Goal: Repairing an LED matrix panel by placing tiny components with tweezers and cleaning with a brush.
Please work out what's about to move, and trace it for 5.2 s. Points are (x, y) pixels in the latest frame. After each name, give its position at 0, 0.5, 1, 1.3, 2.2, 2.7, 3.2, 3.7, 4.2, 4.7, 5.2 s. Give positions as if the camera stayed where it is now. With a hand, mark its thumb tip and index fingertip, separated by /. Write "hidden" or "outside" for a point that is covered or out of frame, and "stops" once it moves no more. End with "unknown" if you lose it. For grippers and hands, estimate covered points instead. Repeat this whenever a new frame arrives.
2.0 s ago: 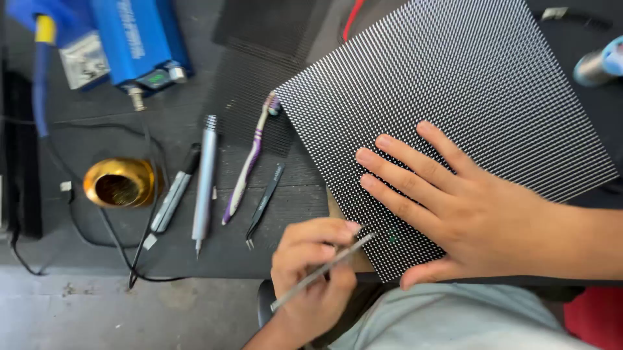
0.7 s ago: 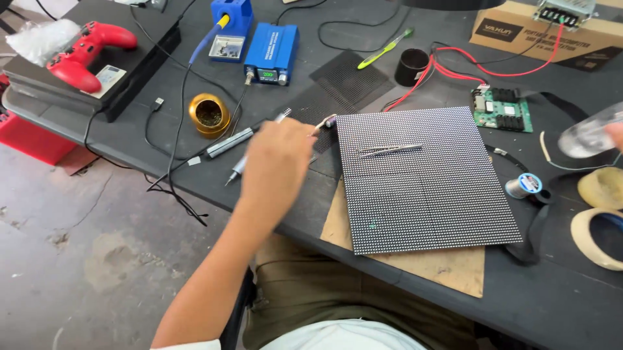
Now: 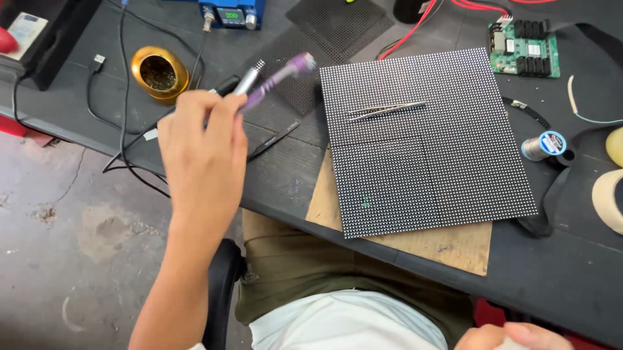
purple and white toothbrush: (255, 96) (305, 205) (297, 214) (294, 203) (286, 202) (288, 190) (289, 189) (264, 176) (287, 166) (278, 169) (280, 171)
clear spray bottle: hidden (462, 317) (443, 273) (442, 274) (442, 272) (446, 269) (443, 271) (441, 269) (392, 261) (392, 250) (392, 255)
left hand: (237, 120)/(244, 101) (292, 205)/(296, 217) (285, 218)/(294, 224) (277, 223)/(288, 205) (273, 208)/(283, 211) (273, 204)/(279, 211) (265, 199)/(275, 190) (242, 187)/(252, 176) (260, 173)/(262, 161) (269, 174)/(255, 165) (271, 175)/(257, 166)

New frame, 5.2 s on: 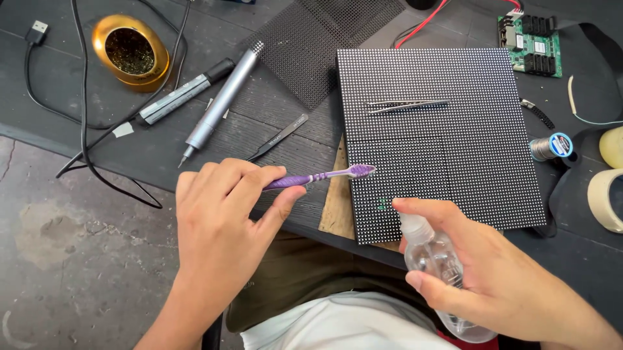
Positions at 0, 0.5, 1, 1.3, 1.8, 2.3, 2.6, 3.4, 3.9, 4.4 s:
purple and white toothbrush: (307, 179) (315, 185) (322, 190) (327, 193) (321, 183) (321, 177) (350, 192) (344, 199) (330, 198) (337, 196)
clear spray bottle: (440, 274) (459, 274) outside outside outside hidden hidden hidden hidden hidden
left hand: (299, 186)/(282, 174) (315, 193)/(289, 182) (322, 188)/(297, 186) (326, 191)/(301, 186) (320, 177)/(297, 174) (328, 177)/(295, 179) (354, 192)/(322, 188) (347, 203)/(323, 192) (340, 202)/(313, 190) (339, 198)/(312, 189)
right hand: (413, 280)/(395, 208) (435, 281)/(420, 205) outside outside outside (523, 258)/(512, 249) (423, 245)/(417, 198) (414, 231)/(407, 203) (409, 230)/(401, 204) (410, 229)/(400, 203)

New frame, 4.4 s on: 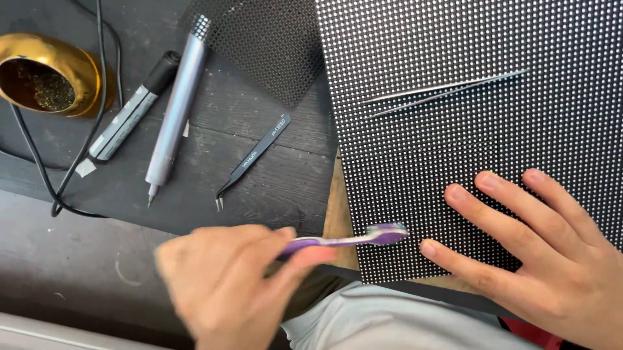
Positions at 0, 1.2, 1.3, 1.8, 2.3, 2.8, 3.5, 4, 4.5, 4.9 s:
purple and white toothbrush: (323, 242) (297, 251) (320, 252) (335, 247) (286, 259) (310, 261) (301, 265) (295, 270) (319, 262) (300, 266)
left hand: (326, 243)/(285, 237) (305, 248)/(259, 241) (333, 251)/(284, 241) (343, 251)/(298, 241) (299, 255)/(251, 256) (325, 260)/(278, 252) (313, 261)/(268, 257) (306, 269)/(262, 261) (322, 260)/(279, 252) (313, 264)/(267, 256)
right hand: (440, 274)/(424, 238) (439, 276)/(423, 239) (444, 278)/(423, 239) (446, 274)/(425, 239) (438, 285)/(423, 241) (446, 282)/(424, 239) (459, 273)/(438, 237) (461, 280)/(436, 235) stops

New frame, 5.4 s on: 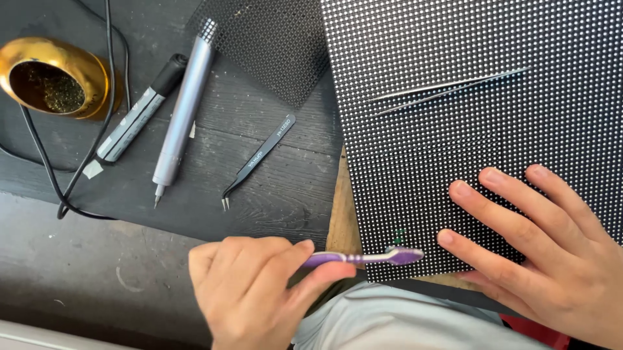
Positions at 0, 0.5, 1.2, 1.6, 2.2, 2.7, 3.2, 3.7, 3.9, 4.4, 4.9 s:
purple and white toothbrush: (343, 259) (319, 256) (325, 249) (287, 250) (341, 261) (203, 178) (211, 131) (233, 151) stops
square LED matrix panel: (493, 117) (493, 117) (493, 117) (493, 117) (493, 117) (493, 117) (493, 117) (501, 119) (504, 123) stops
left hand: (351, 262)/(306, 250) (332, 254)/(288, 249) (339, 243)/(295, 240) (297, 243)/(249, 242) (330, 258)/(304, 248) (182, 209)/(153, 210) (183, 204)/(191, 182) outside/(433, 248) outside/(440, 254) outside/(462, 278) outside/(427, 260)
right hand: (469, 275)/(441, 230) (471, 270)/(444, 230) (476, 271)/(449, 231) (473, 270)/(447, 230) (464, 272)/(443, 227) (471, 277)/(451, 233) (477, 307)/(455, 266) (483, 311)/(469, 270) (485, 312)/(472, 272) (486, 313)/(475, 271) (486, 309)/(472, 266)

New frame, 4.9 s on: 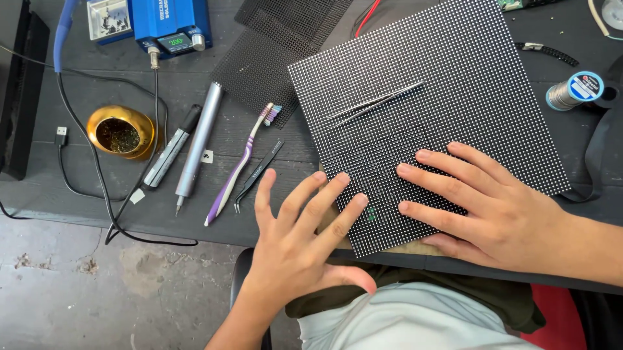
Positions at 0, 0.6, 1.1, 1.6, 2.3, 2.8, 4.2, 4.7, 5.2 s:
square LED matrix panel: (426, 124) (426, 124) (426, 124) (426, 124) (426, 124) (426, 124) (421, 138) (427, 137) (435, 135)
left hand: (383, 292)/(366, 199) (375, 324)/(375, 232) (398, 315)/(389, 208) (329, 250)/(343, 238) (327, 276)/(402, 248) (361, 211)/(412, 207) (374, 227)/(405, 219) unknown
right hand: (423, 239)/(401, 204) (423, 242)/(402, 209) (425, 247)/(402, 211) (420, 241)/(401, 205) (416, 242)/(416, 195) (407, 245)/(405, 171) (560, 13)/outside (585, 12)/outside (528, 30)/(529, 6)

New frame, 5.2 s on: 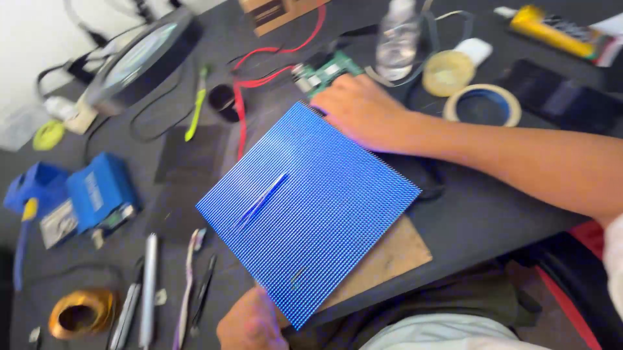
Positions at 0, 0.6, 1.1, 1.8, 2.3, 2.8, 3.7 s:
left hand: (247, 324)/(274, 337) (227, 321)/(234, 349) (219, 324)/(233, 345) (217, 328)/(233, 345) outside (173, 338)/(183, 316) unknown

